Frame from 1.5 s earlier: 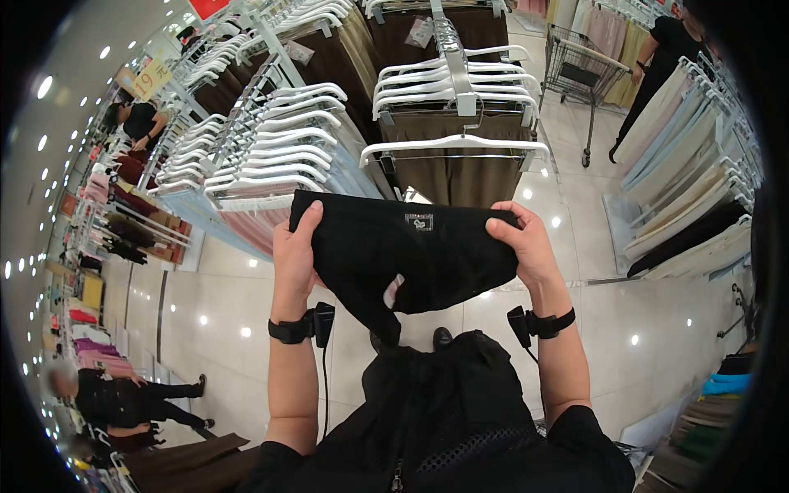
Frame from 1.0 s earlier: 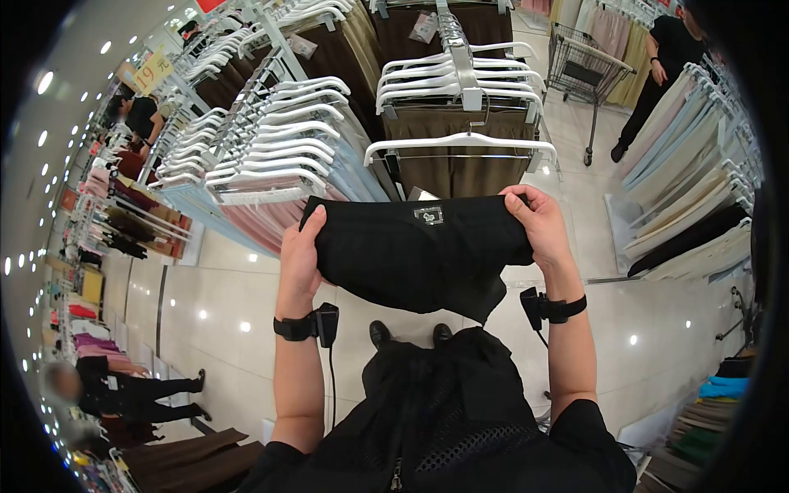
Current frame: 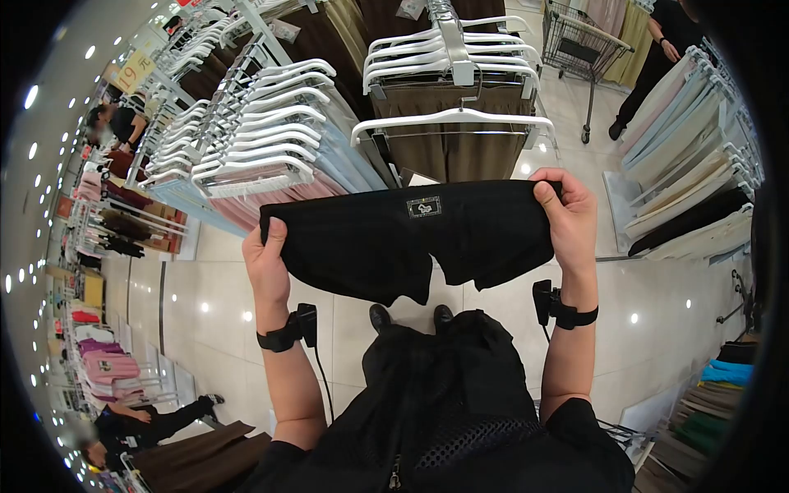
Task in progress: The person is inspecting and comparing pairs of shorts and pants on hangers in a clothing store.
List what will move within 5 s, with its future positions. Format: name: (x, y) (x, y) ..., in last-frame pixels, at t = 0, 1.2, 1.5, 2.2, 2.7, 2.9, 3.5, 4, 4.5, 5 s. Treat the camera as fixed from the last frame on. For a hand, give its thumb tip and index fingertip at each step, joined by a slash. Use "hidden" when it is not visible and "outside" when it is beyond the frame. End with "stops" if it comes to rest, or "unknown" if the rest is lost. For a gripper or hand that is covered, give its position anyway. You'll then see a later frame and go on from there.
black pants: (417, 237) (369, 256) (365, 252) (455, 233) (465, 245) (464, 241) (429, 233) (426, 246) (434, 243) (441, 242)
left hand: (277, 213)/(298, 214) (306, 248)/(298, 239) (304, 253)/(294, 242) unknown
right hand: (535, 182)/(530, 177) (502, 258)/(505, 258) (508, 254)/(511, 255) (403, 302)/(389, 274) (386, 311)/(379, 277) (387, 309)/(381, 274) (504, 239)/(500, 221) (521, 211)/(514, 213) (533, 192)/(521, 198) (544, 186)/(532, 194)

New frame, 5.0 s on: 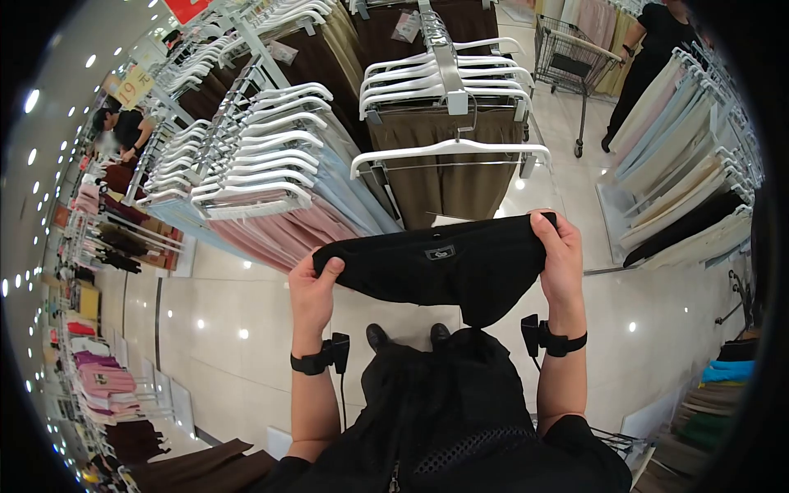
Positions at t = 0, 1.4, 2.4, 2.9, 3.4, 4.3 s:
black pants: (438, 269) (414, 311) (419, 301) (422, 305) (431, 320) (412, 298)
white clip hanger: (454, 147) (456, 143) (480, 242) (458, 253) (447, 257) (427, 258)
left hand: (344, 257)/(345, 250) (393, 291)/(399, 289) (407, 285)/(405, 286) (404, 279)/(401, 278) (431, 291)/(424, 278) (386, 274)/(376, 264)
right hand: (537, 212)/(525, 220) (377, 156)/(388, 146) (464, 259)/(469, 255) (443, 265)/(456, 264) (435, 274)/(442, 265) (450, 253)/(438, 248)

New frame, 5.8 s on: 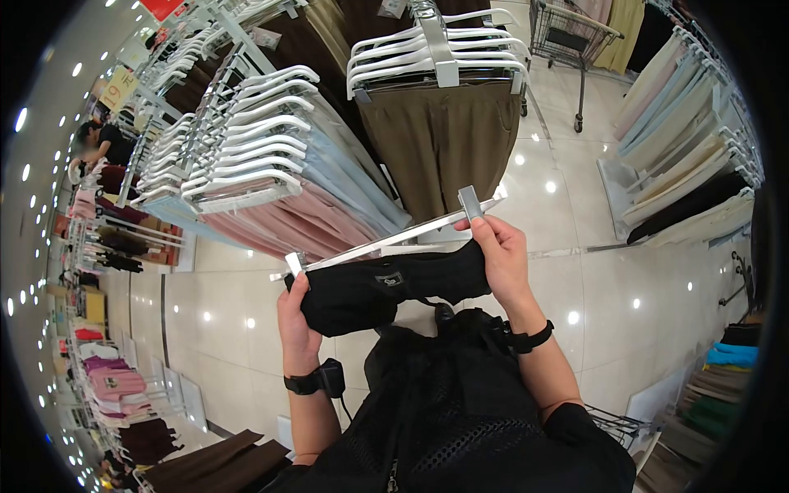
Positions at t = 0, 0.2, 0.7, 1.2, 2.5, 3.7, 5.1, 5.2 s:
black pants: (388, 290) (397, 285) (410, 288) (407, 300) (414, 306) (434, 308) (415, 304) (416, 302)
white clip hanger: (392, 240) (399, 235) (407, 249) (411, 252) (410, 267) (361, 271) (387, 261) (389, 260)
left hand: (297, 272)/(316, 266) (304, 274)/(322, 272) (346, 283)/(349, 286) (394, 280)/(389, 253) (391, 257)/(392, 273) (418, 290)/(405, 274) (332, 331)/(327, 291) (332, 329)/(327, 290)
right hand: (475, 216)/(458, 226) (484, 215)/(465, 222) (452, 237)/(448, 229) (420, 271)/(417, 265) (426, 270)/(433, 264) (446, 251)/(437, 261) (513, 204)/(495, 222) (513, 202)/(496, 222)

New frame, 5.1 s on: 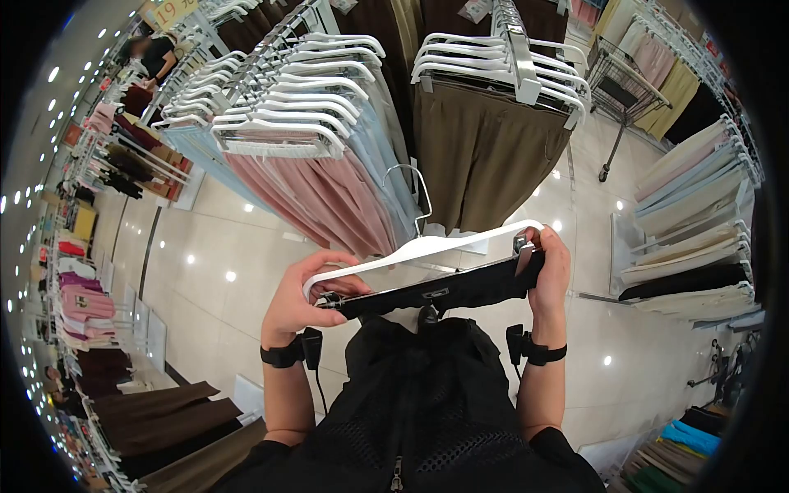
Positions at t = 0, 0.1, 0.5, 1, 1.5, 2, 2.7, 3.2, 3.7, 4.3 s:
black pants: (438, 296) (440, 295) (432, 297) (421, 297) (424, 298) (434, 267) (317, 277) (228, 364) (206, 444) (188, 487)
white clip hanger: (422, 248) (424, 246) (422, 251) (417, 253) (417, 254) (363, 201) (237, 245) (198, 354) (172, 438) (158, 490)
left hand: (349, 303)/(353, 262) (349, 301)/(354, 260) (340, 286)/(344, 263) (338, 285)/(344, 270) (334, 290)/(341, 286) (267, 284)/(289, 286) (208, 327)/(213, 322) (205, 410)/(204, 407) (200, 470)/(203, 472) outside
right hand: (548, 228)/(526, 239) (548, 226)/(528, 240) (548, 223)/(524, 238) (549, 221)/(519, 228) (547, 225)/(523, 219) (465, 293)/(463, 251) (409, 301)/(409, 292) (391, 302)/(390, 301) (401, 277)/(405, 280) (319, 292)/(323, 294)

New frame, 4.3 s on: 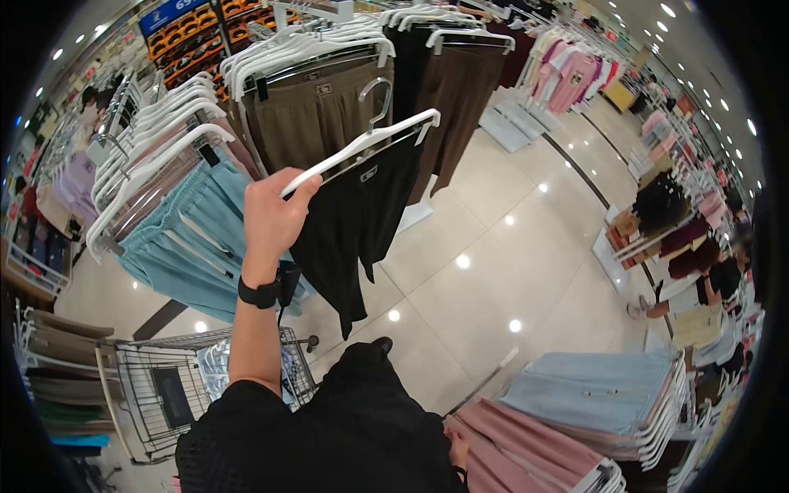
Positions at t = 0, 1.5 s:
black pants: (351, 222) (336, 136)
white clip hanger: (367, 141) (331, 53)
left hand: (315, 174)/(310, 176) (285, 74)/(274, 76)
right hand: (453, 428)/(448, 426) (460, 405)/(455, 406)

